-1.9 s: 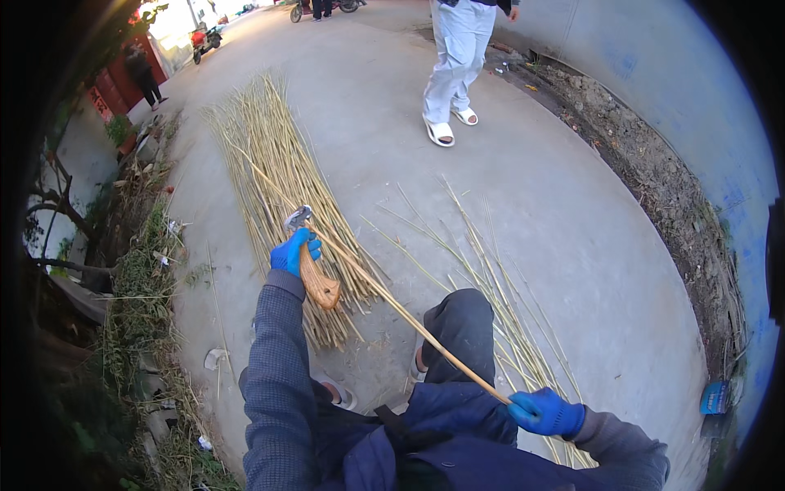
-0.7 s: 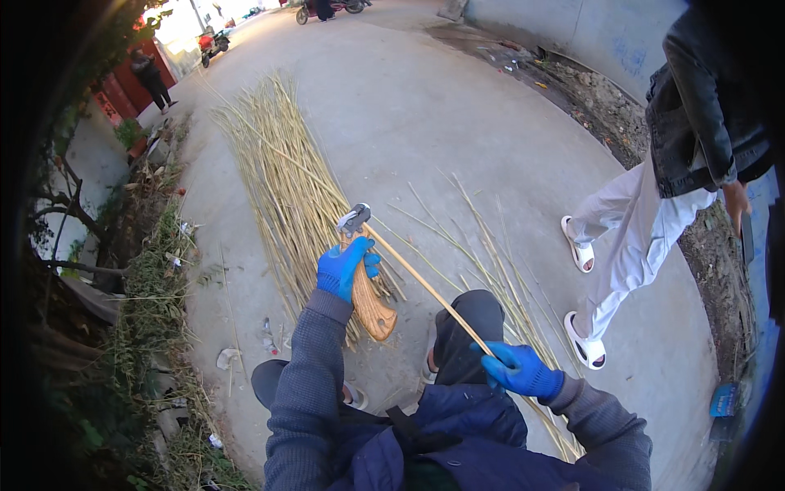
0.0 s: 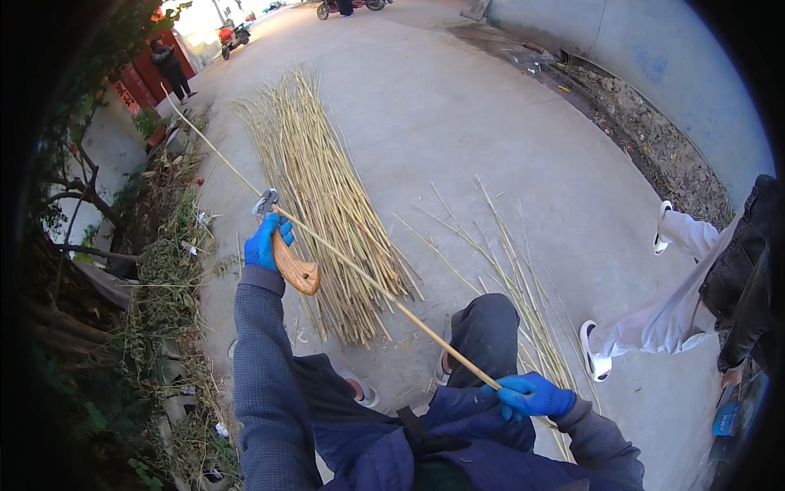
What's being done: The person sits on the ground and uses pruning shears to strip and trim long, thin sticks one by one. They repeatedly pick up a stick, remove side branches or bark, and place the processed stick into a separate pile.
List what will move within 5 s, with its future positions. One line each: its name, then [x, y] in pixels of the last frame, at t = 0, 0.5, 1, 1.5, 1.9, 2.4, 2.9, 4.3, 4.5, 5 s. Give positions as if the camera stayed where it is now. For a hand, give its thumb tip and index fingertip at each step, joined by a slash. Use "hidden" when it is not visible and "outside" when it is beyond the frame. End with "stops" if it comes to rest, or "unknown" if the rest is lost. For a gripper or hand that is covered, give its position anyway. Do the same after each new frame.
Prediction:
wooden-handled pruning shears: [280, 242] [409, 307] [418, 307] [317, 253] [369, 286] [163, 270] hidden [308, 313] [297, 309] [291, 303]
long thin stick: [362, 274] [431, 275] [451, 283] [382, 268] [423, 296] [434, 330] [558, 338] hidden hidden hidden
left hand: [271, 217]/[277, 215] [415, 275]/[417, 275] [425, 280]/[425, 279] [310, 224]/[313, 222] [366, 254]/[370, 252] [151, 249]/[154, 248] [236, 279]/[237, 280] [306, 286]/[314, 289] [294, 292]/[306, 297] [293, 297]/[302, 304]
right hand: [502, 394]/[487, 393] [463, 321]/[460, 315] [478, 319]/[469, 328] [518, 384]/[505, 375] [468, 346]/[462, 345] [551, 430]/[550, 425] [563, 362]/[564, 365] [446, 250]/[453, 249] [420, 269]/[425, 268] [394, 272]/[401, 268]

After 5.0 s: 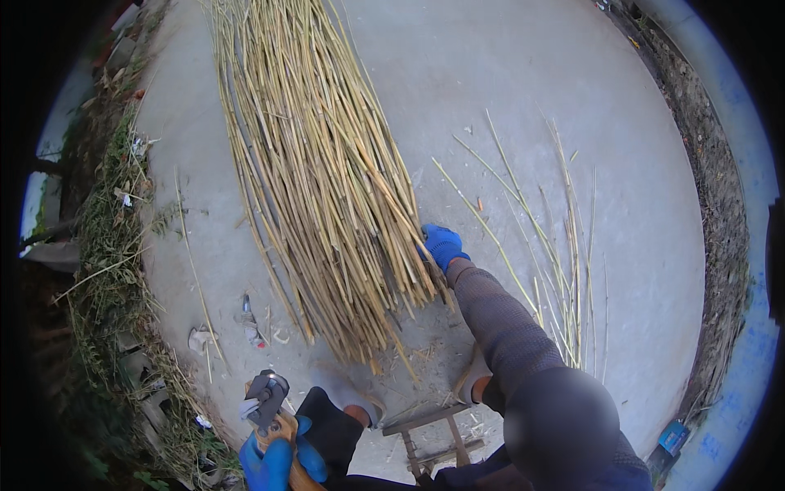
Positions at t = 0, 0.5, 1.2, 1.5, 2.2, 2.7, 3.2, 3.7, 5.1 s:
wooden-handled pruning shears: [280, 439] [281, 416] [266, 389] [267, 383] [294, 440] [352, 467] outside outside outside
long thin stick: [413, 209] [413, 209] [399, 164] [391, 164] [433, 147] [667, 294] [721, 383] [711, 422] outside
left hand: [280, 435]/[295, 425] [284, 418]/[295, 410] [276, 394]/[288, 390] [275, 388]/[287, 385] [290, 432]/[299, 413] [357, 454]/[364, 435] outside outside outside
right hand: [415, 243]/[424, 233] [423, 225]/[430, 218] [399, 165]/[406, 164] [390, 168]/[397, 176] [430, 173]/[432, 181] [701, 218]/[651, 206] unknown

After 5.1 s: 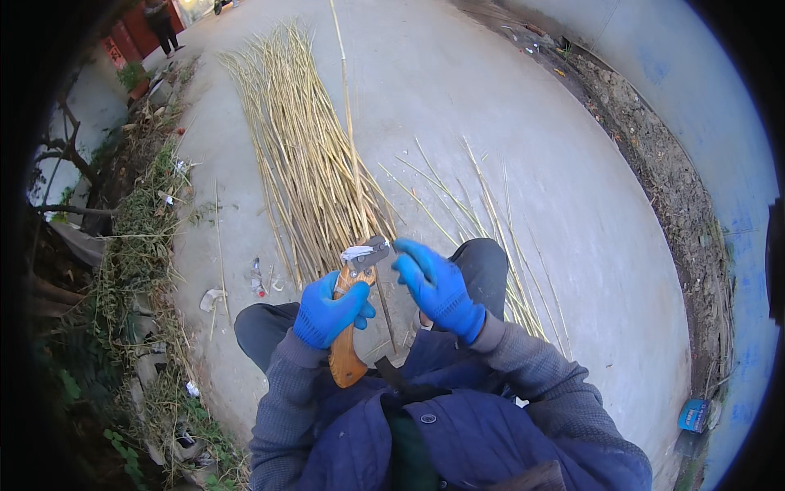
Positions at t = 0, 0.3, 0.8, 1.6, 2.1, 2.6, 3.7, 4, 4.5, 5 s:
wooden-handled pruning shears: [350, 307] [360, 306] [232, 245] [289, 251] [163, 267] [207, 256] [299, 266] [289, 248] [274, 254] [271, 247]
long thin stick: [357, 178] [339, 177] [269, 245] [327, 246] [323, 259] [570, 312] hidden hidden hidden hidden
left hand: [364, 288]/[365, 285] [371, 281]/[375, 279] [217, 219]/[222, 217] [273, 219]/[281, 217] [147, 249]/[151, 245] [201, 232]/[206, 224] [300, 239]/[309, 242] [288, 222]/[295, 221] [273, 235]/[282, 238] [276, 240]/[281, 250]
right hand: [400, 261]/[400, 243] [388, 293]/[384, 279] [443, 367]/[450, 361] [374, 289]/[377, 281] [586, 339]/[585, 332] [586, 346]/[588, 345] [604, 397]/[609, 395] [547, 248]/[552, 241] [409, 214]/[409, 214] [387, 216]/[388, 226]

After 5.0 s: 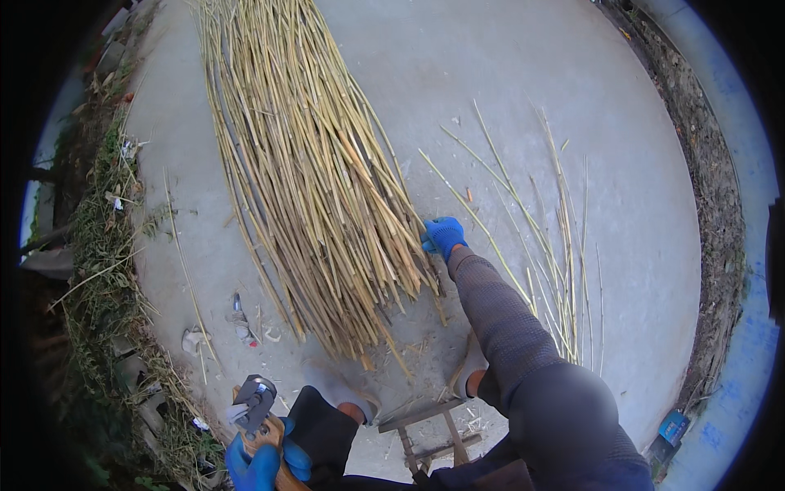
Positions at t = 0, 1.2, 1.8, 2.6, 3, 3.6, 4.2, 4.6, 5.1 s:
wooden-handled pruning shears: [267, 442] [269, 448] [285, 439] outside outside outside outside [348, 488] [311, 464]
long thin stick: [415, 211] [434, 163] [756, 295] [692, 475] [681, 481] outside outside outside outside
left hand: [273, 438]/[282, 425] [259, 432]/[266, 416] [266, 424]/[275, 396] outside outside outside outside outside/[339, 457] [281, 465]/[289, 424]
right hand: [422, 221]/[421, 234] [462, 234]/[461, 237] [704, 397]/[695, 389] outside/[653, 476] outside/[643, 482] outside outside outside outside

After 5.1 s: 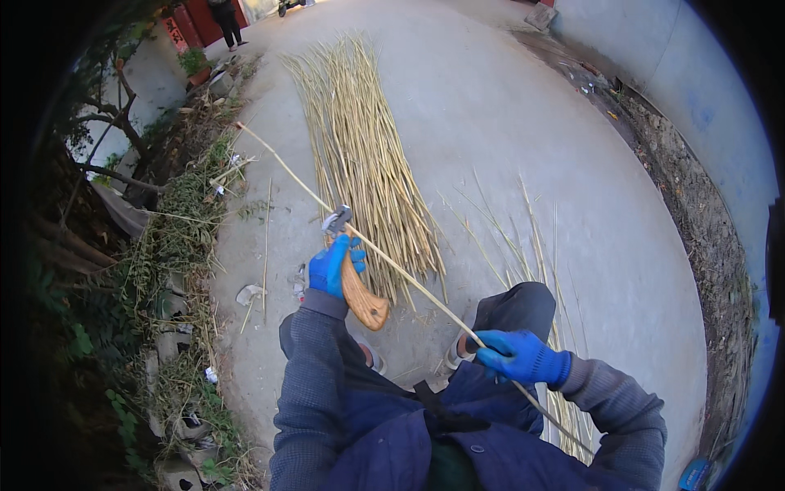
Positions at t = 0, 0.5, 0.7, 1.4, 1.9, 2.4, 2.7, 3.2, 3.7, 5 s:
wooden-handled pruning shears: [348, 270] [371, 304] [283, 276] [300, 284] [245, 270] [339, 277] [339, 272] [357, 280] [345, 278] [316, 265]
long thin stick: [405, 274] [416, 300] [388, 323] [418, 335] [471, 315] [581, 331] [585, 384] hidden hidden hidden
left hand: [344, 237]/[351, 238] [365, 272]/[373, 270] [275, 247]/[283, 246] [292, 252]/[301, 253] [238, 244]/[246, 241] [345, 249]/[349, 250] [350, 248]/[351, 250] [378, 260]/[372, 261] [352, 250]/[356, 250] [315, 241]/[324, 246]
right hand: [483, 353]/[476, 349] [441, 324]/[436, 333] [483, 383]/[472, 386] [462, 372]/[460, 372] [528, 381]/[523, 383] [587, 345]/[588, 344] [584, 389]/[584, 392] [597, 490]/[599, 490] [590, 316]/[594, 302] [413, 227]/[412, 236]

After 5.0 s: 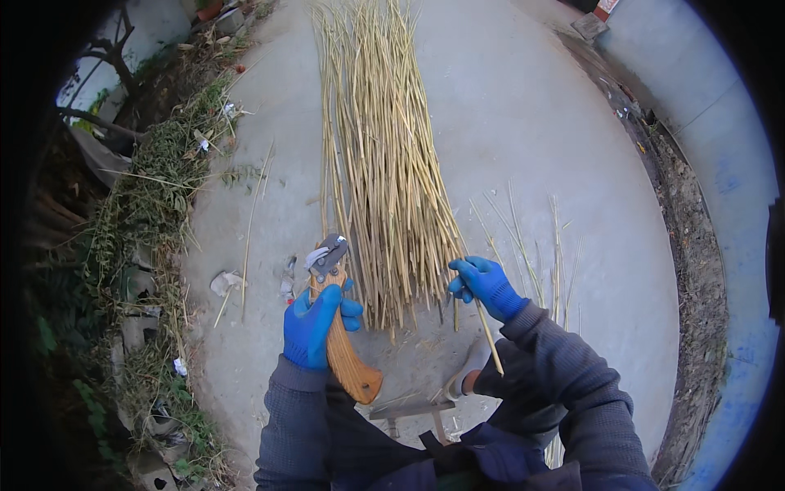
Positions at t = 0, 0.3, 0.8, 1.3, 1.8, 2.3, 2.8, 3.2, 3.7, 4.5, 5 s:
wooden-handled pruning shears: [332, 319] [336, 312] [342, 299] [362, 323] [455, 467] [464, 461] [456, 459] [469, 434] [472, 394] [410, 327] [461, 393]
long thin stick: [451, 221] [544, 263] [606, 245] [695, 300] [641, 281] [638, 284] [642, 314] [623, 296] [502, 210] [467, 315] [468, 297]
left hand: [335, 288]/[343, 285] [332, 278]/[340, 274] [340, 263]/[344, 260] [373, 289]/[376, 289] [475, 473]/[467, 463] [483, 469]/[475, 458] [475, 469]/[459, 455] [492, 437]/[480, 419] [494, 372]/[491, 357] [421, 292]/[419, 275] [481, 371]/[479, 359]
right hand: [456, 265]/[451, 273] [580, 342]/[571, 339] [662, 422]/[666, 416] [648, 408]/[637, 406] [637, 307]/[607, 294] [622, 319]/[589, 305] [653, 331]/[623, 300] [642, 320]/[609, 291] [503, 397]/[498, 378] [545, 448]/[534, 428] [514, 408]/[503, 401]

